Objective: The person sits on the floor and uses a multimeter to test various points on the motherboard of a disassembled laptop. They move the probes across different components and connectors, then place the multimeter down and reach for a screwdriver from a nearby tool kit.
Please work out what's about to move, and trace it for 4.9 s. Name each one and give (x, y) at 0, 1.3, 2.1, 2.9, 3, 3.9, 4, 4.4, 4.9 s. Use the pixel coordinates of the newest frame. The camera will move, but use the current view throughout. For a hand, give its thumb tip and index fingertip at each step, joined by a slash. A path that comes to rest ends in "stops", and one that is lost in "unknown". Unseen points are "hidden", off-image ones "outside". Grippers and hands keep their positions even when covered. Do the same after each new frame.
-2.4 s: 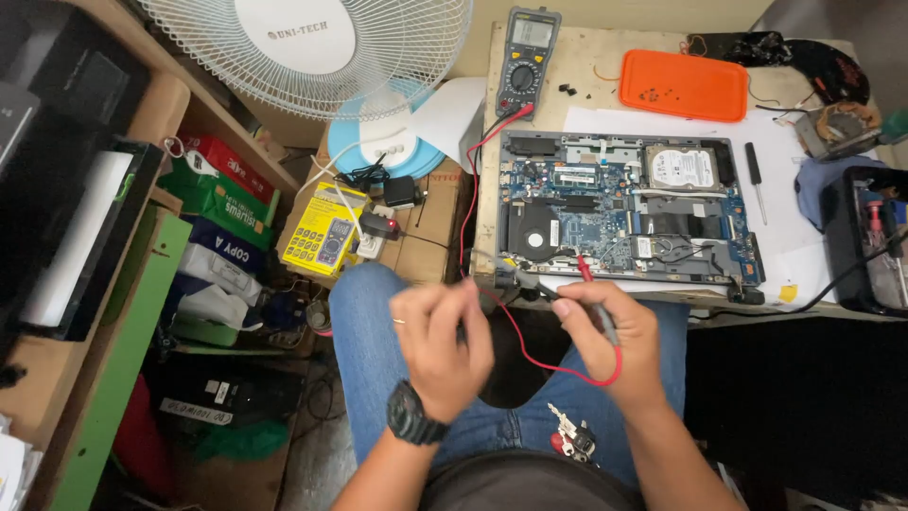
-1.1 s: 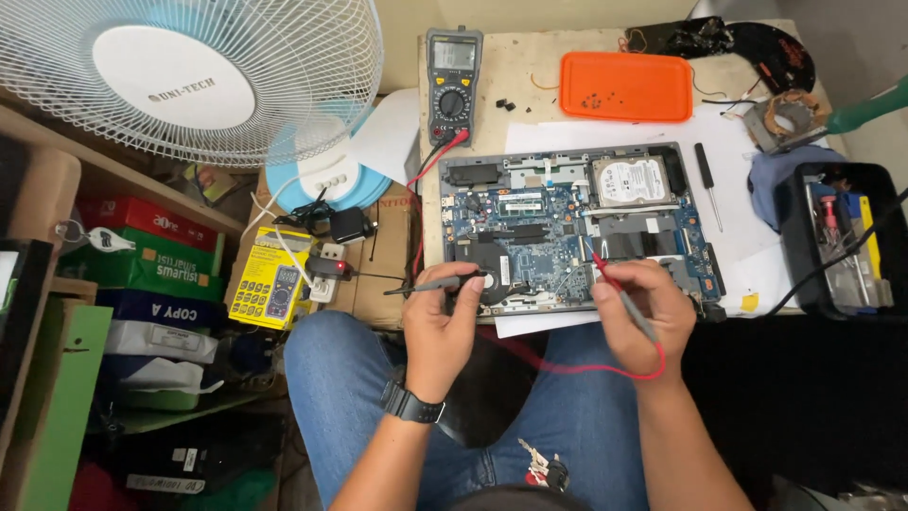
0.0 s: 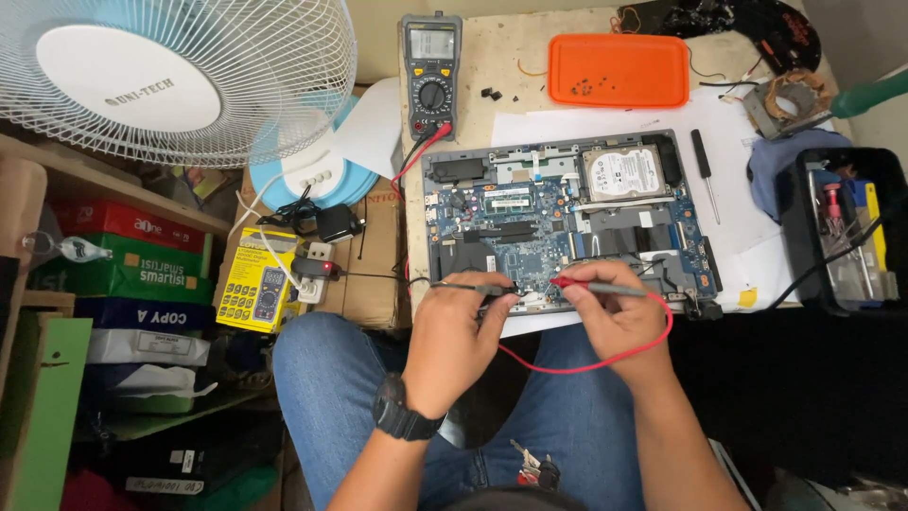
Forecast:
grey multimeter probe with red tip and red lead: (597, 287) (588, 282) (586, 281) (584, 276) (584, 273) (583, 267) (583, 267) stops
grey multimeter probe with black tip and black lead: (480, 288) (482, 273) (487, 273) (487, 272) (489, 271) (489, 266) (489, 265) (495, 261) (497, 251)
left hand: (508, 297)/(511, 289) (512, 277)/(513, 271) (514, 278)/(517, 276) (515, 279)/(518, 272) (516, 280)/(517, 272) (515, 277)/(511, 274) (511, 274)/(510, 271) (511, 271)/(509, 269) (513, 261)/(517, 258)

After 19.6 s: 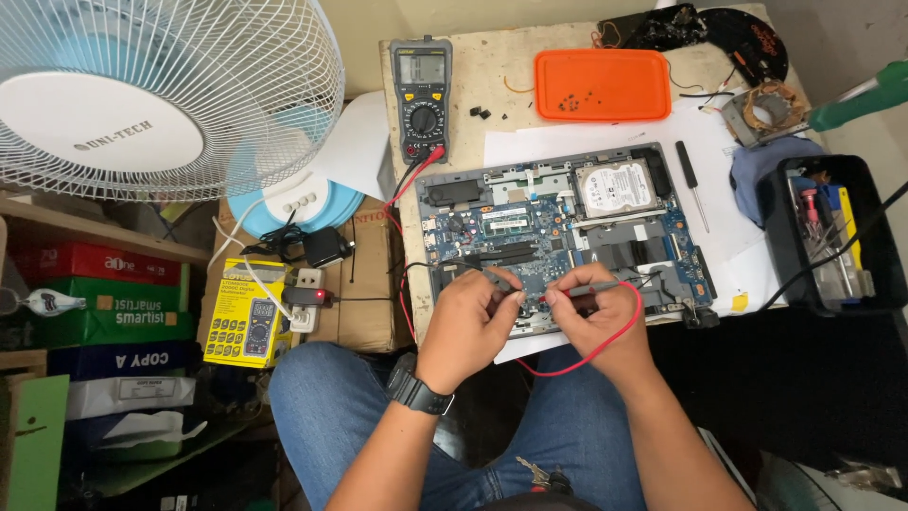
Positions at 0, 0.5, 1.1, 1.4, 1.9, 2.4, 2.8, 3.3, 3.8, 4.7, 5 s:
grey multimeter probe with red tip and red lead: (583, 290) (592, 288) (590, 288) (590, 290) (586, 292) (586, 292) (586, 292) (587, 291) (587, 291) (602, 285) (595, 325)
grey multimeter probe with black tip and black lead: (498, 281) (502, 284) (504, 285) (505, 285) (504, 284) (504, 285) (503, 285) (503, 285) (505, 285) (499, 277) (469, 293)
left hand: (516, 295)/(521, 291) (519, 292)/(521, 293) (522, 294)/(520, 295) (521, 295)/(523, 289) (520, 295)/(524, 287) (520, 295)/(525, 288) (519, 296)/(524, 287) (520, 299)/(525, 290) (520, 296)/(523, 291) (518, 295)/(522, 286) (498, 311)/(503, 296)
right hand: (551, 295)/(561, 294) (560, 289)/(569, 289) (560, 291)/(569, 289) (560, 293)/(570, 291) (557, 294)/(566, 292) (558, 294)/(566, 294) (556, 294)/(565, 292) (559, 294)/(567, 291) (557, 294)/(568, 293) (568, 285)/(577, 271) (554, 321)/(558, 316)

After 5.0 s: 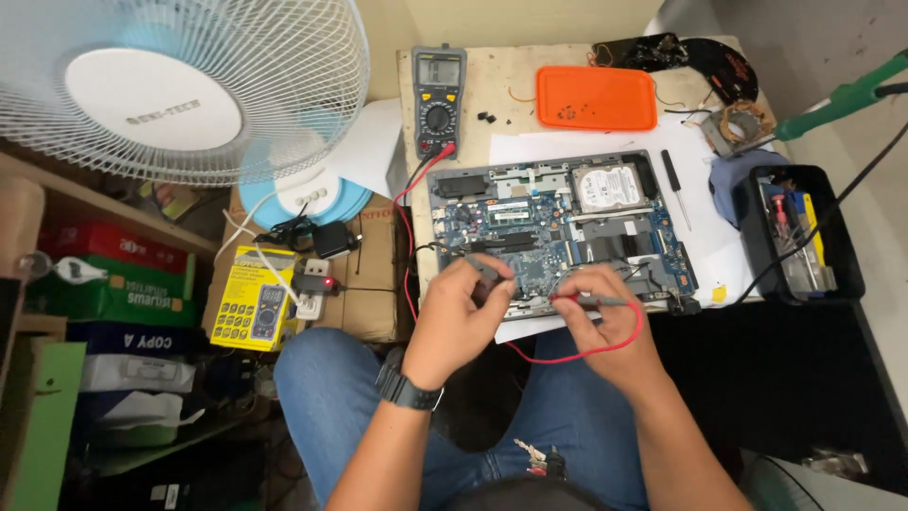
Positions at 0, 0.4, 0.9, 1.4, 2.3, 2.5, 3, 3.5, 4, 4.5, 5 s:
grey multimeter probe with red tip and red lead: (593, 301) (525, 335) (527, 302) (441, 272) (503, 269) stops
grey multimeter probe with black tip and black lead: (481, 268) (502, 307) (539, 298) (602, 293) (594, 287) (594, 288) (590, 285) (588, 279) stops
left hand: (507, 284)/(512, 271) (513, 328)/(530, 307) (533, 316)/(522, 342) (454, 271)/(480, 295) (518, 279)/(523, 266) stops
right hand: (556, 298)/(560, 293) (506, 360)/(512, 340) (534, 322)/(537, 306) (570, 284)/(579, 281) (561, 284)/(571, 282) (561, 286)/(570, 282) (561, 287)/(569, 281) stops

